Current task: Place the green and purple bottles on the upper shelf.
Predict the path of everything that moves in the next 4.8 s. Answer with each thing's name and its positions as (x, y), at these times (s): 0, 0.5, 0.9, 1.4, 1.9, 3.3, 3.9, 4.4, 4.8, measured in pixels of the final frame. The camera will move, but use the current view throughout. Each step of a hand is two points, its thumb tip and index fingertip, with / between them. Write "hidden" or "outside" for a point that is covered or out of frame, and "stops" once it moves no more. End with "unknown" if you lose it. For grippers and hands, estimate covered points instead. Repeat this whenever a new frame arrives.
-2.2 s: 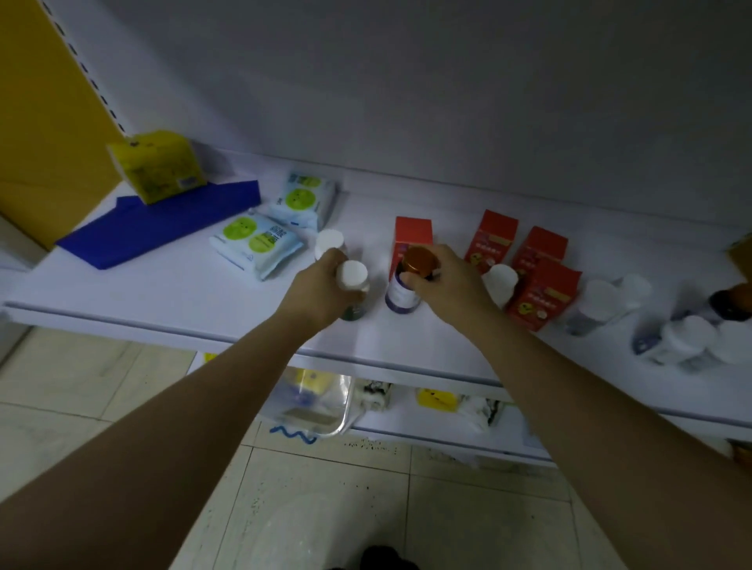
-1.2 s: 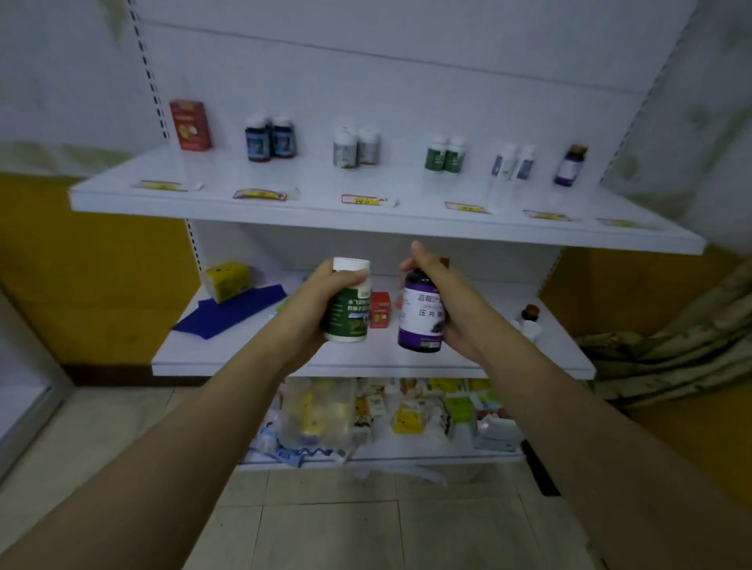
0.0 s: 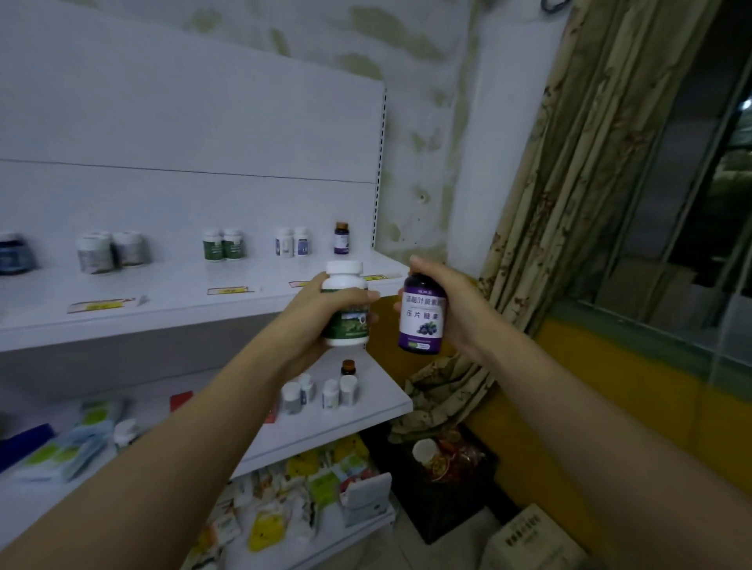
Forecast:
green-label bottle with white cap: (345, 304) (353, 250) (347, 233) (348, 226) (344, 230) (302, 244) (217, 250) stops
purple bottle with orange cap: (422, 309) (402, 260) (383, 236) (367, 248) (357, 241) stops
left hand: (379, 299)/(368, 279) (373, 242)/(360, 236) (360, 229)/(350, 223) (356, 224)/(348, 218) (350, 230)/(345, 223) (312, 241)/(305, 234) (233, 255)/(220, 241) (233, 257)/(217, 248) (227, 256)/(215, 250)
right hand: (404, 262)/(403, 273) (385, 255)/(390, 243) (371, 232)/(377, 217) (365, 246)/(365, 235) (357, 240)/(360, 231) (344, 258)/(346, 254) (273, 259)/(276, 251) (258, 253)/(262, 246) (262, 253)/(268, 247)

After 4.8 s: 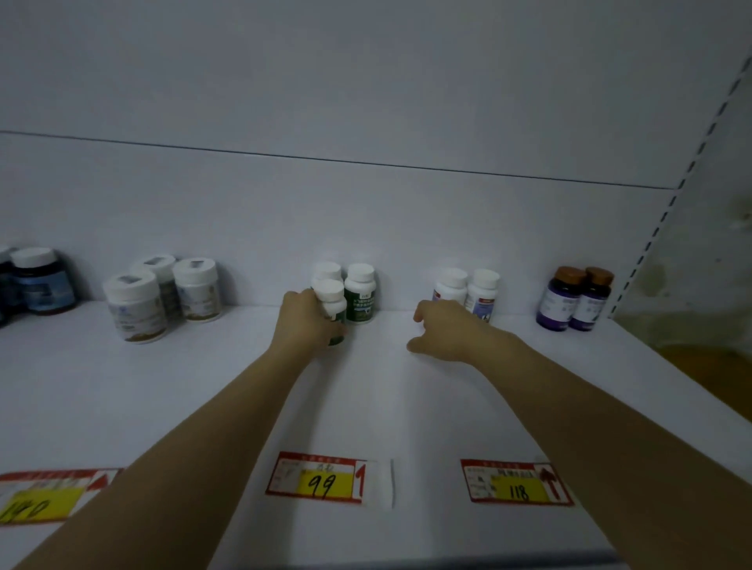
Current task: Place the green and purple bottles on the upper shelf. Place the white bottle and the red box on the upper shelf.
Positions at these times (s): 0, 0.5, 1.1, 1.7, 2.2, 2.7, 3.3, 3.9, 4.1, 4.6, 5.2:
left hand: (342, 328)/(324, 311) (351, 333)/(315, 308) (233, 440)/(233, 388) outside outside outside outside/(337, 550) outside outside unknown
right hand: (407, 338)/(418, 317) (419, 351)/(427, 328) (412, 440)/(422, 399) outside outside outside/(387, 565) outside/(375, 552) outside outside unknown

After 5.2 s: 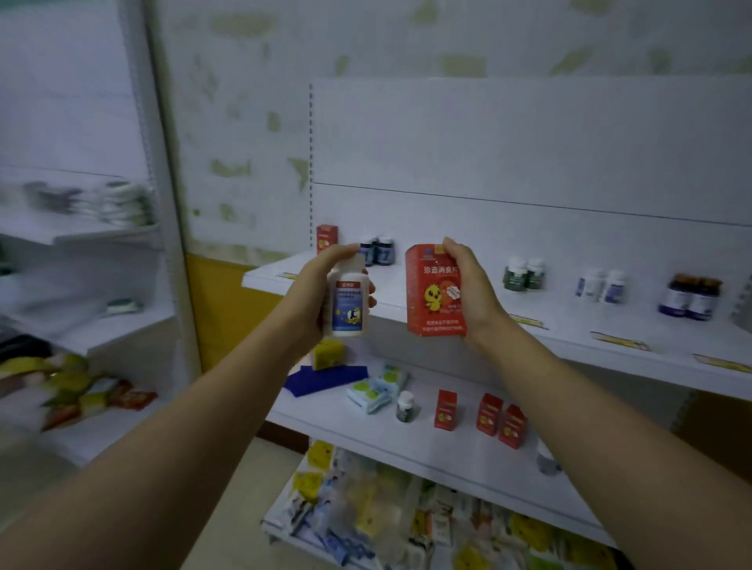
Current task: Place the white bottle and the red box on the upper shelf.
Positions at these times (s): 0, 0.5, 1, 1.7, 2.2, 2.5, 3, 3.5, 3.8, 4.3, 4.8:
white bottle with blue label: (348, 296) (239, 277) (242, 230) (275, 224) (290, 227) (290, 226) (285, 229) (286, 231) (278, 228) (291, 240) (392, 263)
red box with cartoon chick: (436, 290) (322, 254) (309, 222) (325, 246) (333, 246) (342, 247) stops
left hand: (361, 250)/(373, 272) (245, 242)/(260, 259) (247, 208)/(256, 221) (284, 210)/(287, 220) (298, 215)/(299, 222) (299, 213)/(299, 221) (294, 217)/(295, 224) (296, 218)/(298, 226) (288, 215)/(290, 222) (306, 222)/(307, 231) (412, 243)/(412, 253)
right hand: (441, 243)/(421, 262) (320, 221)/(308, 233) (291, 202)/(308, 207) (309, 242)/(328, 236) (317, 244)/(334, 236) (325, 242)/(344, 236) (326, 240)/(346, 236) (328, 247)/(343, 246) (329, 251)/(331, 254) (355, 276)/(371, 272) (473, 322)/(493, 317)

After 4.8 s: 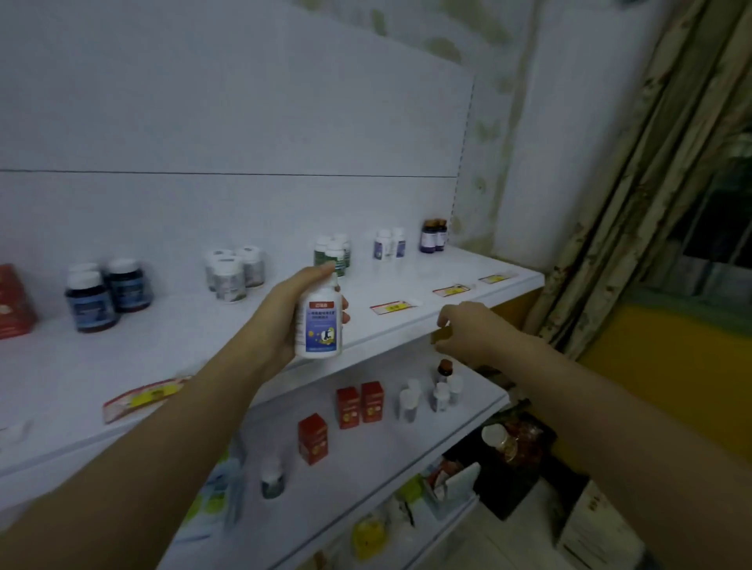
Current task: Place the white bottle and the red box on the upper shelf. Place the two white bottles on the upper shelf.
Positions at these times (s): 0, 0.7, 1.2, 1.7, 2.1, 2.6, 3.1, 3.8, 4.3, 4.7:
white bottle with blue label: (320, 316) (431, 252) (411, 252) (403, 245) stops
wide white jar with gold label: (454, 389) (454, 389) (454, 389) (454, 389) (454, 389) (454, 389) (454, 389) (454, 389) (451, 389) (468, 380)
left hand: (335, 270)/(343, 287) (447, 247)/(440, 239) (420, 251)/(406, 241) (409, 249)/(399, 238) (409, 258)/(388, 251) (437, 271)/(417, 263) (500, 336)/(477, 328) (473, 391)/(451, 383) (453, 391)/(435, 383) (464, 380)/(449, 377)
right hand: (435, 341)/(437, 322) (486, 274)/(482, 263) (459, 254)/(455, 247) (452, 254)/(445, 246) (453, 258)/(445, 251) (481, 261)/(469, 252) (537, 324)/(526, 315) (489, 377)/(474, 360) (455, 393)/(444, 376) (469, 375)/(460, 359)

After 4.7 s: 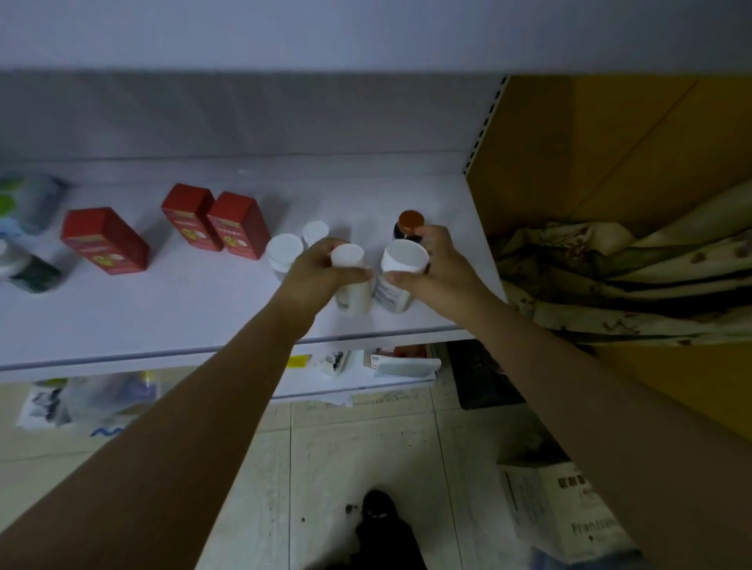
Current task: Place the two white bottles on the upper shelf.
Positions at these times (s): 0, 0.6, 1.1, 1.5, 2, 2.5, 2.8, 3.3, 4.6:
white bottle with blue label: (350, 279) outside hidden hidden hidden hidden hidden hidden hidden
wide white jar with gold label: (399, 275) hidden hidden hidden hidden hidden hidden hidden outside

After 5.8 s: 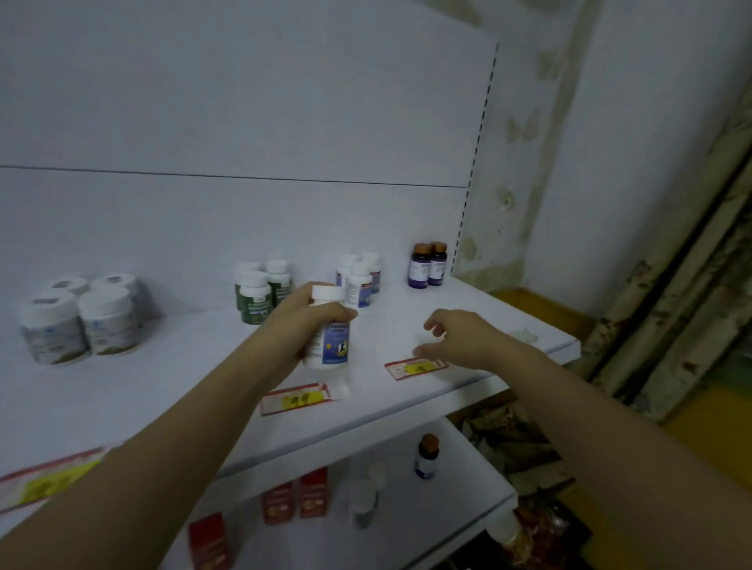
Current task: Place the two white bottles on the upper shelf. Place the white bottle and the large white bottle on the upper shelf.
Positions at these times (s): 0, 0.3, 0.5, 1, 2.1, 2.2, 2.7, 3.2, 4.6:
white bottle with blue label: (328, 328) (449, 327) (466, 320) (413, 297) (384, 282) (384, 282) (384, 282) (384, 282) hidden
left hand: (357, 314)/(348, 299) (479, 316)/(454, 294) (496, 309)/(470, 288) (368, 313)/(340, 301) (350, 315)/(328, 309) (357, 316)/(335, 310) (404, 363)/(370, 348) (464, 546)/(426, 528) (375, 508)/(348, 491)
right hand: (410, 350)/(423, 326) (454, 345)/(450, 315) (462, 336)/(458, 312) (414, 310)/(412, 290) (407, 304)/(411, 287) (420, 307)/(422, 289) (479, 338)/(471, 314) (555, 470)/(534, 430) (378, 497)/(365, 473)

